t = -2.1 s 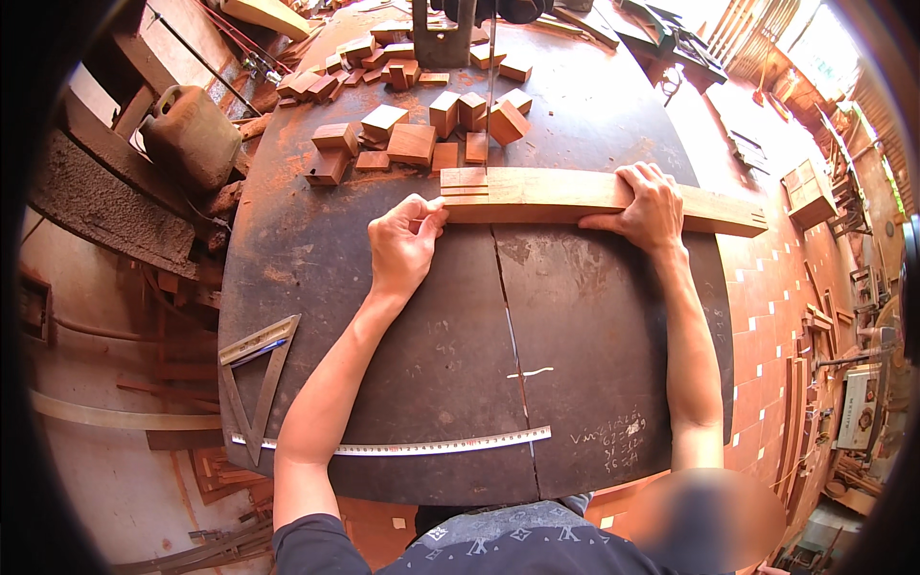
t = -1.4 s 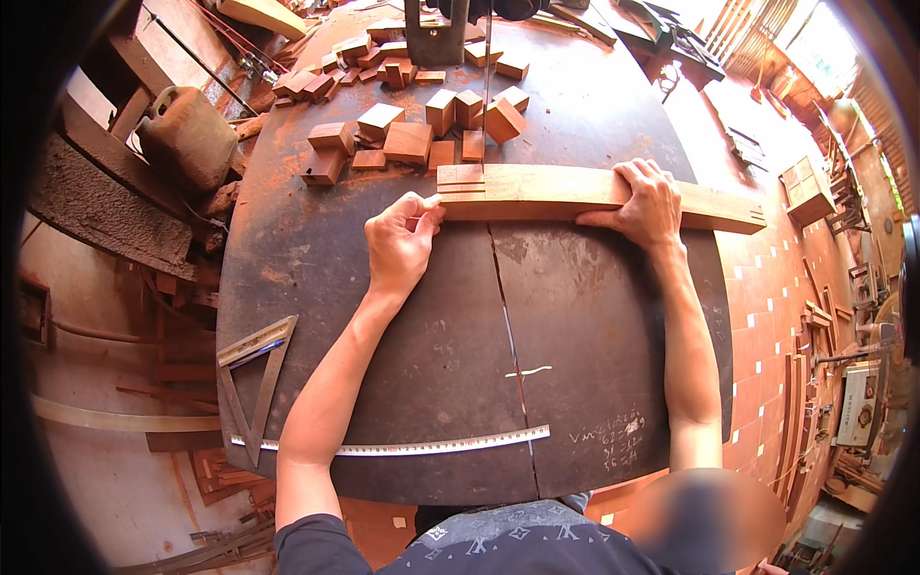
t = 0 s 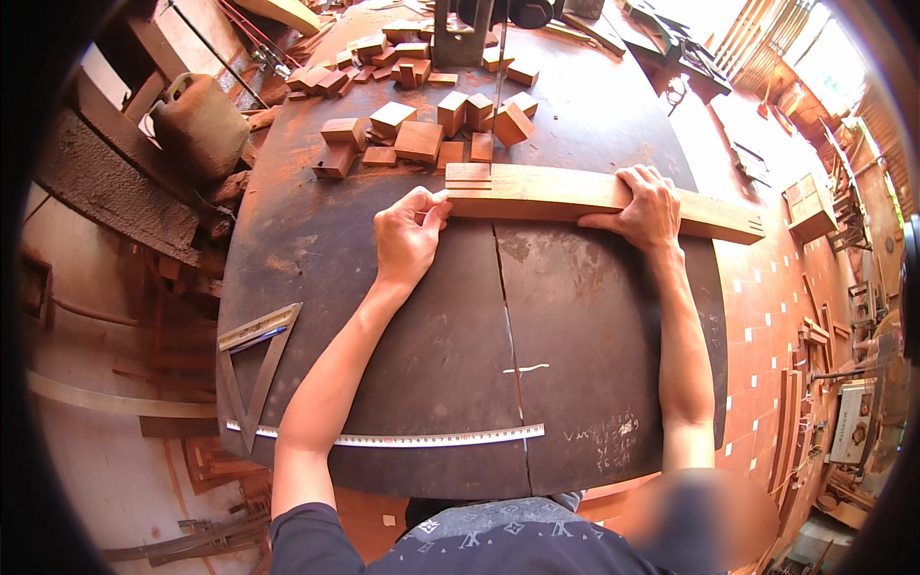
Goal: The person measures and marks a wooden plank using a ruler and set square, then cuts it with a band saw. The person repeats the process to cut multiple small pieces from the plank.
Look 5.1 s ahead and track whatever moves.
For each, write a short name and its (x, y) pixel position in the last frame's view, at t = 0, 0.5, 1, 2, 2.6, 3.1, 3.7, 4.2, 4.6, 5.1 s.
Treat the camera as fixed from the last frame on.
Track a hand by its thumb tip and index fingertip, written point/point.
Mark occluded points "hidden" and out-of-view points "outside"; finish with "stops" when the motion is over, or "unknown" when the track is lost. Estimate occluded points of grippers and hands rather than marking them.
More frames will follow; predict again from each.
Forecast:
long wooden plank with slotted ends: (597, 196) (582, 245) (565, 342) (565, 342) (596, 268) (602, 210) (596, 204) (594, 194) stops
left hand: (445, 201)/(443, 205) (441, 244)/(434, 248) (241, 368)/(223, 362) (353, 382)/(342, 356) (430, 276)/(425, 266) (450, 218)/(445, 212) (446, 217)/(443, 212) (446, 202)/(441, 196) stops
right hand: (580, 223)/(619, 182) (583, 255)/(621, 206) (419, 385)/(432, 349) (431, 375)/(440, 342) (587, 283)/(630, 234) (597, 235)/(635, 189) (594, 231)/(633, 186) (590, 223)/(630, 181) stops

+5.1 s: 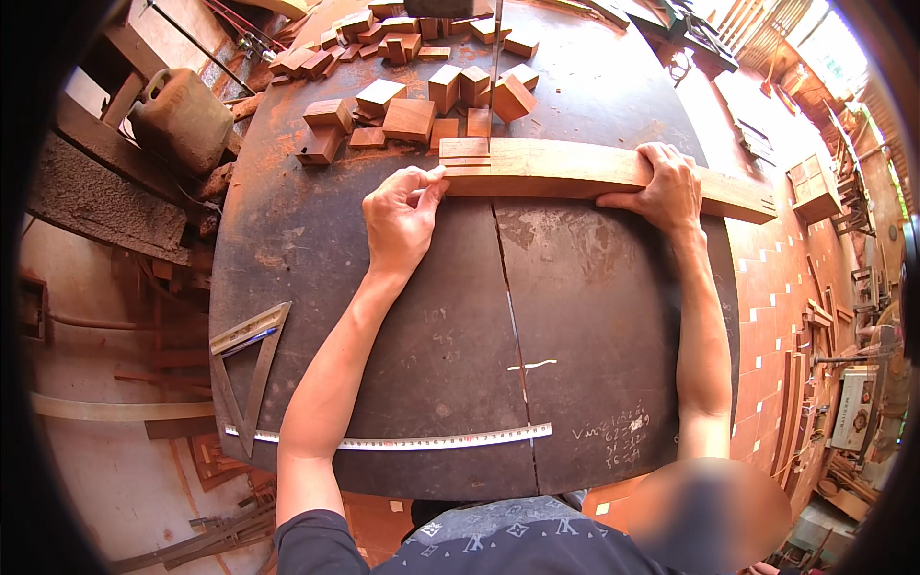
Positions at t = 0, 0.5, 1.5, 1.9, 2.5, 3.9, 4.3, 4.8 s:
long wooden plank with slotted ends: (602, 171) (601, 169) (613, 174) (621, 171) stops
left hand: (439, 176)/(439, 175) (439, 177)/(437, 177) (452, 184)/(445, 187) (465, 177)/(459, 182) (466, 176)/(461, 176) (467, 172)/(465, 171) (464, 169)/(463, 171) (460, 167)/(454, 170)
right hand: (597, 201)/(641, 156) (598, 199)/(640, 153) (608, 199)/(645, 154) (617, 198)/(654, 154) (617, 195)/(655, 151) (617, 193)/(656, 152) (614, 194)/(652, 153) (610, 191)/(650, 152)

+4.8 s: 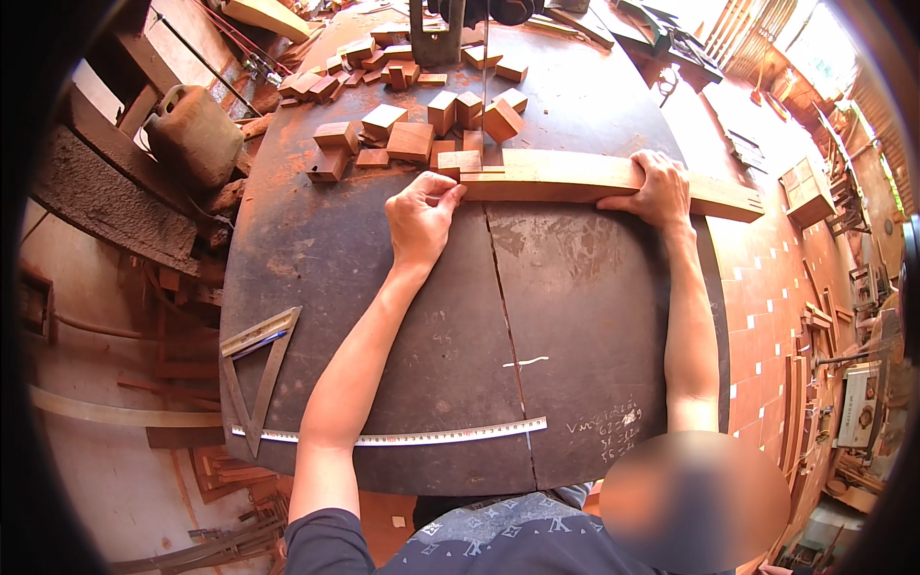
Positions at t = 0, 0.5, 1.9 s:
long wooden plank with slotted ends: (608, 177) (615, 180) (609, 228)
small rectangular wooden offcut: (457, 162) (457, 162) (396, 105)
left hand: (459, 184)/(453, 187) (446, 182)/(435, 192) (404, 110)/(400, 99)
right hand: (598, 203)/(636, 165) (589, 203)/(627, 162) (606, 254)/(641, 211)

